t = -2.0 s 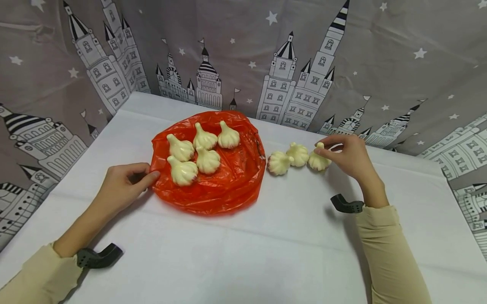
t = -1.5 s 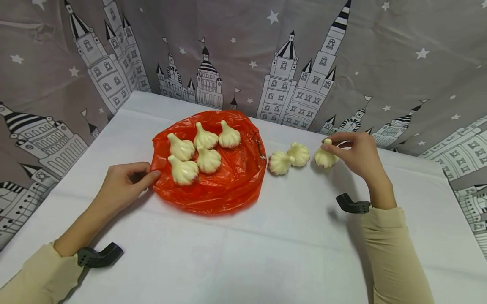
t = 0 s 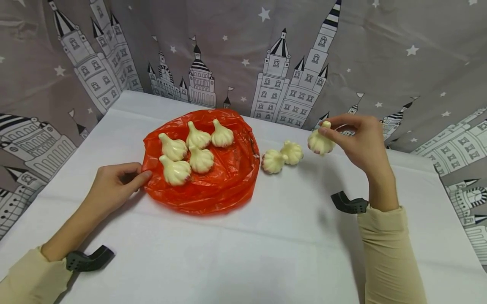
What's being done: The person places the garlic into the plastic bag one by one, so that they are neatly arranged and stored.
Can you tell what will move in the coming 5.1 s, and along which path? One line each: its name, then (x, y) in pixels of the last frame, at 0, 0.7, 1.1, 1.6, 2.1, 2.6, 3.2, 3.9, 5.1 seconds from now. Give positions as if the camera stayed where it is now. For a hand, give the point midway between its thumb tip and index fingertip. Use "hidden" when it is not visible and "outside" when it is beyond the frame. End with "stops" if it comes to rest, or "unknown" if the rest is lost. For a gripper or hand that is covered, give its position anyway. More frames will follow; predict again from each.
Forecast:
white garlic bulb: (321, 141) (302, 136) (279, 134) (248, 137) (233, 149) (227, 155) stops
right hand: (312, 128) (291, 124) (267, 122) (233, 125) (216, 136) (209, 143) (207, 144) (208, 139) (259, 134)

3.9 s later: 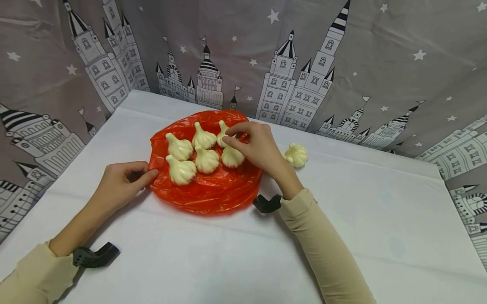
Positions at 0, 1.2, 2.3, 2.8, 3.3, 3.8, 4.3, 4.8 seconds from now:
white garlic bulb: (296, 155) (296, 155) (296, 155) (296, 155) (300, 153) (312, 153) (311, 157) (309, 153)
right hand: (216, 137) (266, 133) (301, 142) (285, 143) (288, 143) (302, 138) (302, 142) (301, 135)

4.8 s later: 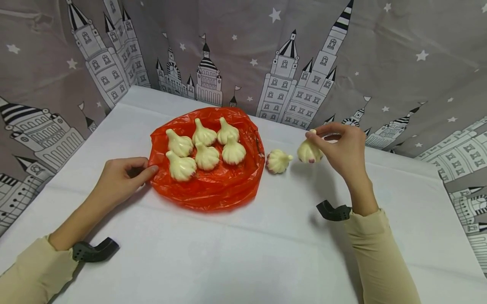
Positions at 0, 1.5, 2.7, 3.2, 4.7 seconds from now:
white garlic bulb: (310, 150) (219, 161) (197, 183) (198, 183) (201, 181)
right hand: (302, 133) (206, 143) (182, 168) stops

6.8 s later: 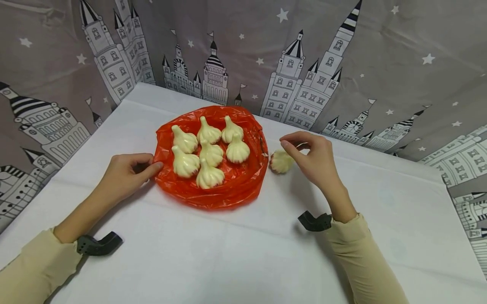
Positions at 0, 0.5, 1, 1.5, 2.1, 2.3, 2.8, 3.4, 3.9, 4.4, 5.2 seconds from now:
white garlic bulb: (282, 161) (282, 161) (285, 165) (284, 164) (283, 165) (283, 165) (277, 153) (244, 150) (229, 161) (234, 168) (233, 172)
right hand: (272, 141) (279, 151) (283, 153) (280, 149) (275, 152) (275, 150) (272, 138) (236, 136) (220, 148) (222, 157) (217, 161)

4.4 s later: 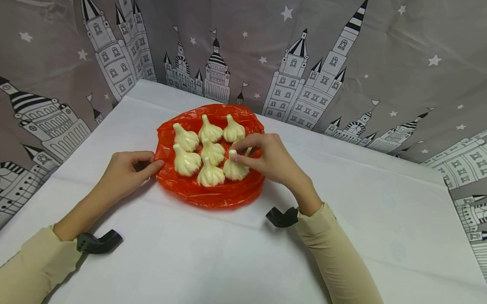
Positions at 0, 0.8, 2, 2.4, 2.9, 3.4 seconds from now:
right hand: (224, 156) (218, 160) (270, 147) (291, 155) (325, 170) (360, 191)

